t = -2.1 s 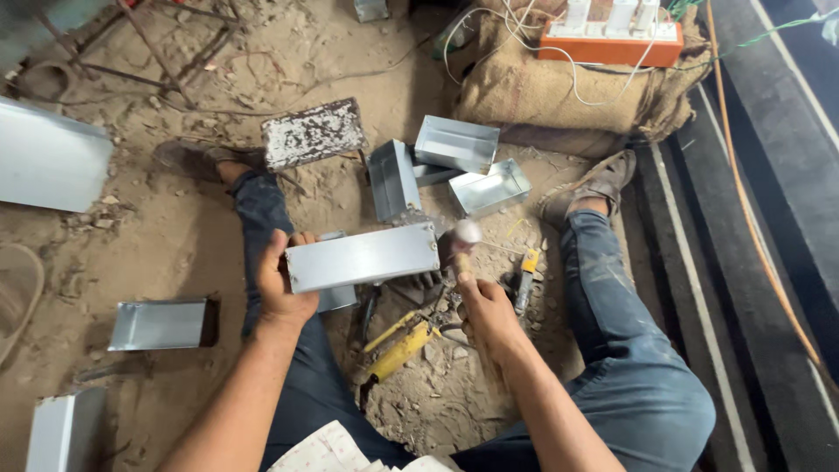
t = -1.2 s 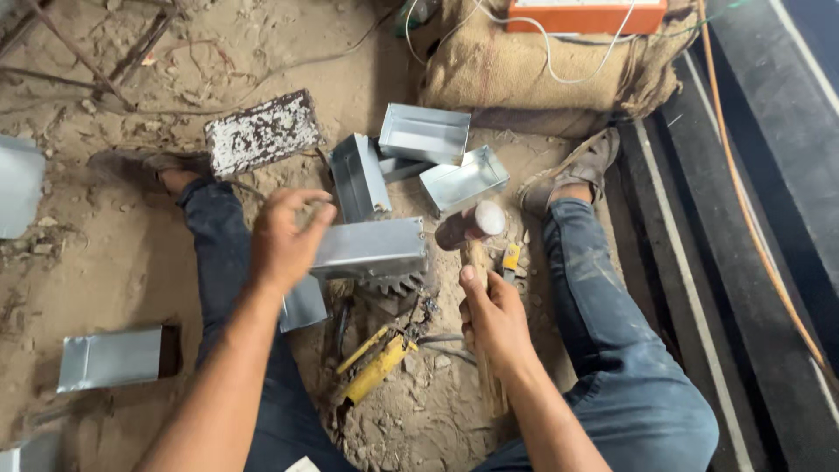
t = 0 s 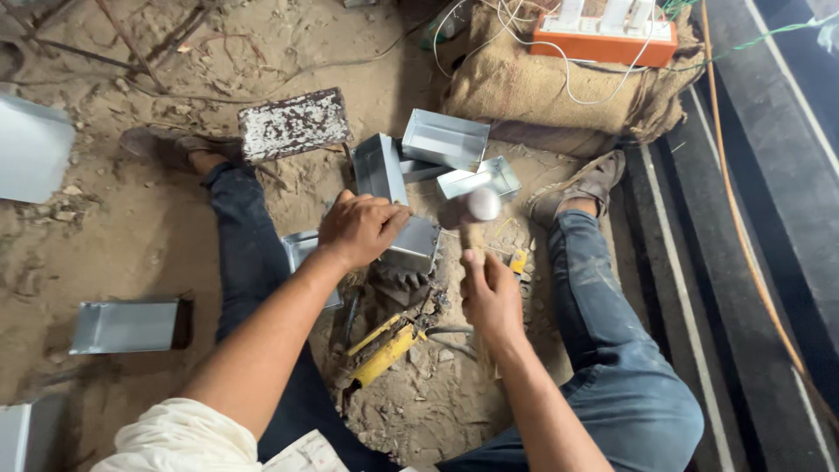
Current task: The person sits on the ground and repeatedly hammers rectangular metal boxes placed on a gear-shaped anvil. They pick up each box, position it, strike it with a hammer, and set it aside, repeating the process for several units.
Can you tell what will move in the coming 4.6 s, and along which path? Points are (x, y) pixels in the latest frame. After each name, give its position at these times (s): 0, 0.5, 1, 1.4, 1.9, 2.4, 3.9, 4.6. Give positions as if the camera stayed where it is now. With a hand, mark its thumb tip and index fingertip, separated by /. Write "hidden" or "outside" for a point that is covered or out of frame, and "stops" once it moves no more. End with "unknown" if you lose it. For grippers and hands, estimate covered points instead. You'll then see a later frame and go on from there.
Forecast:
metal box with dented slot: (393, 240) (347, 296) (355, 317) (381, 324) (393, 328) (395, 326) (421, 275) (421, 272)
wooden-handled hammer: (476, 258) (482, 274) (467, 294) (473, 319) stops
left hand: (405, 216)/(402, 216) (294, 274)/(311, 285) (313, 273)/(318, 297) (346, 275)/(371, 286) (354, 288)/(385, 288) (359, 286)/(390, 284) (384, 266)/(399, 264) (392, 283)/(396, 269)
right hand: (466, 253)/(461, 269) (464, 280)/(475, 283) (467, 280)/(482, 286) (475, 271)/(481, 258) (469, 279)/(470, 263) (472, 272)/(474, 258) (446, 282)/(441, 287) (446, 284)/(445, 273)

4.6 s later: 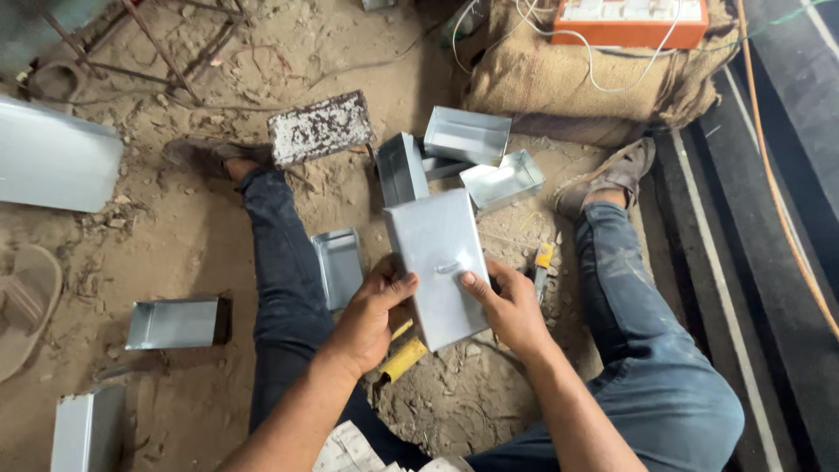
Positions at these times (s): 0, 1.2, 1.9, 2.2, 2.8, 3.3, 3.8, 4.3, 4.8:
metal box with dented slot: (439, 269) (490, 280) (441, 287) (419, 281) (394, 250) (397, 254) (399, 260) (408, 262) (404, 269)
left hand: (410, 280)/(415, 266) (423, 318)/(440, 296) (400, 330)/(417, 320) (380, 318)/(398, 314) (366, 318)/(380, 288) (362, 326)/(379, 284) (366, 323)/(384, 285) (365, 314)/(388, 295) (363, 310)/(381, 291)
right hand: (465, 281)/(465, 270) (542, 274)/(465, 253) (507, 261)/(464, 269) (482, 274)/(452, 276) (476, 277)/(455, 276) (473, 276)/(454, 271) (470, 278)/(452, 277) (462, 300)/(497, 225) (474, 282)/(472, 268)

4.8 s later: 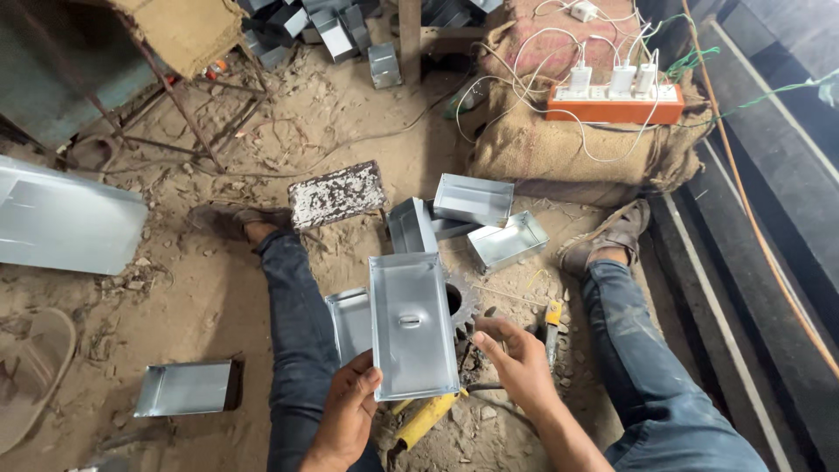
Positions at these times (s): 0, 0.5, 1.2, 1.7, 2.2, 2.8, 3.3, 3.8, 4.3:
metal box with dented slot: (413, 325) (404, 313) (407, 318) (412, 325) (428, 314) (427, 312) (434, 319) (424, 327) (422, 332)
left hand: (375, 367)/(391, 348) (373, 362)/(385, 339) (382, 380)/(387, 336) (379, 363)/(391, 351) (387, 355)/(402, 335) (400, 358)/(403, 329) (396, 351)/(396, 324) (402, 365)/(406, 350) (389, 354)/(397, 343)
right hand: (480, 336)/(478, 323) (474, 335)/(472, 325) (471, 331)/(463, 324) (446, 365)/(450, 322) (461, 344)/(452, 323) (463, 345)/(439, 332) (457, 352)/(437, 342) (451, 356)/(448, 327) (451, 355)/(450, 341)

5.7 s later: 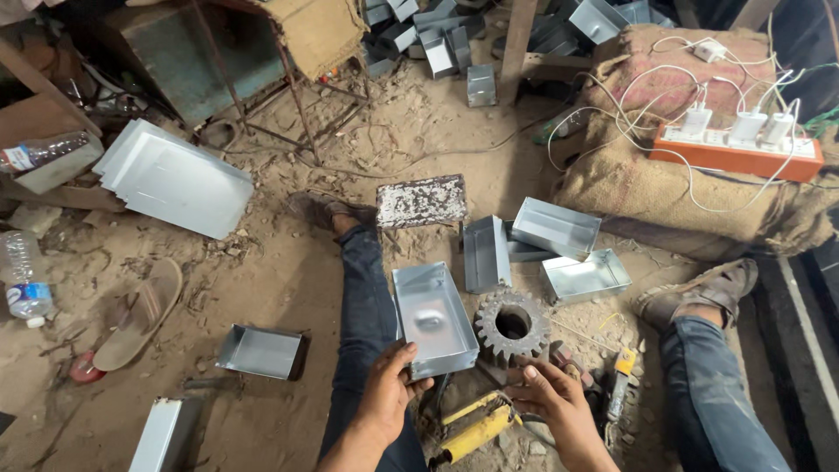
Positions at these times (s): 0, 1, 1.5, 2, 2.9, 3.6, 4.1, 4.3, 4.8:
metal box with dented slot: (434, 320) (447, 329) (440, 330) (331, 323) (280, 171) stops
left hand: (411, 347)/(420, 343) (423, 360)/(432, 356) (411, 344)/(423, 338) (321, 337)/(326, 336) (421, 344)/(430, 338) (437, 353)/(442, 348) stops
right hand: (534, 373)/(520, 364) (524, 376)/(513, 368) (522, 368)/(510, 360) (526, 386)/(516, 379) (522, 377)/(513, 371) (528, 360)/(517, 351) (532, 359)/(520, 350) (531, 358)/(519, 349) (534, 352)/(524, 344)

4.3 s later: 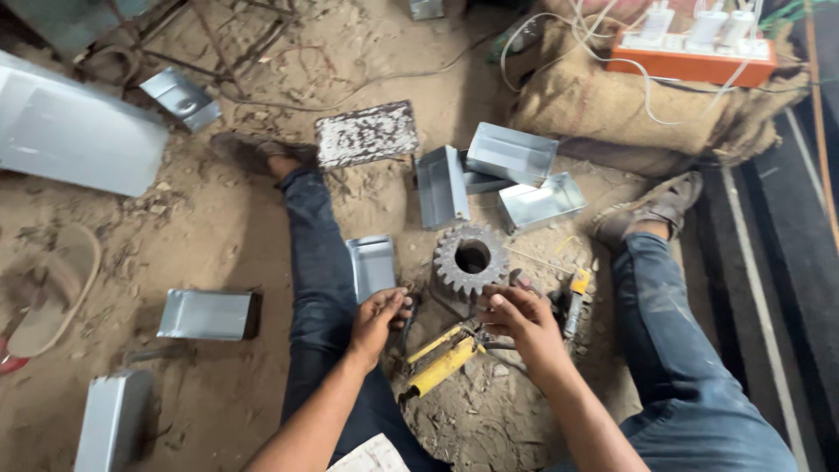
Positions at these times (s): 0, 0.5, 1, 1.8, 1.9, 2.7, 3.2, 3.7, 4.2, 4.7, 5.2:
wooden-handled hammer: (531, 299) (531, 299) (531, 299) (536, 325) (532, 322) (573, 285) (565, 286) (567, 308) (576, 290) (592, 263) (581, 256)
open rectangular metal box: (372, 270) (372, 270) (370, 275) (377, 274) (381, 265) (463, 233) (487, 250) stops
left hand: (397, 298)/(406, 293) (399, 298)/(405, 294) (375, 289)/(380, 278) (378, 306)/(382, 310) (379, 291)/(382, 289) (460, 203)/(458, 204) (495, 219)/(488, 204) (501, 215)/(491, 213) stops
right hand: (499, 299)/(485, 290) (503, 292)/(490, 284) (553, 278)/(539, 267) (527, 327)/(547, 312) (519, 332)/(546, 328) (555, 302)/(556, 296) (554, 294)/(546, 301) (561, 322)/(561, 340) (571, 307)/(570, 324) (578, 289)/(580, 314) (571, 275)/(570, 298)

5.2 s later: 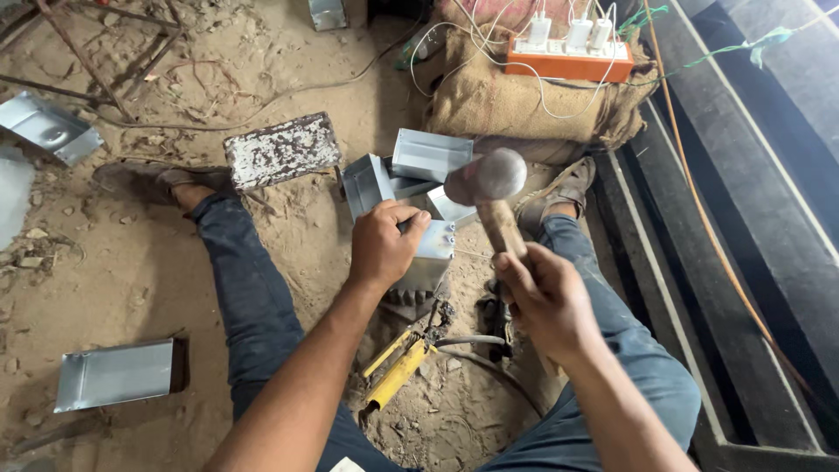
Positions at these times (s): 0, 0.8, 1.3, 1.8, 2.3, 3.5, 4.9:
wooden-handled hammer: (507, 243) (517, 305) (530, 293) (515, 314) (510, 296) (487, 297) (462, 301)
open rectangular metal box: (425, 252) (429, 256) (413, 219) (408, 228) (408, 230) (396, 232) (398, 229)
left hand: (427, 215)/(422, 214) (435, 230)/(422, 218) (417, 226)/(405, 219) (426, 285)/(415, 292) (431, 287)/(424, 290) (426, 285)/(421, 287) (424, 284)/(419, 287)
right hand: (501, 261)/(503, 283) (509, 304)/(501, 322) (529, 292)/(517, 309) (502, 314)/(499, 316) (503, 290)/(494, 298) (472, 283)/(474, 300) (446, 302)/(456, 314)

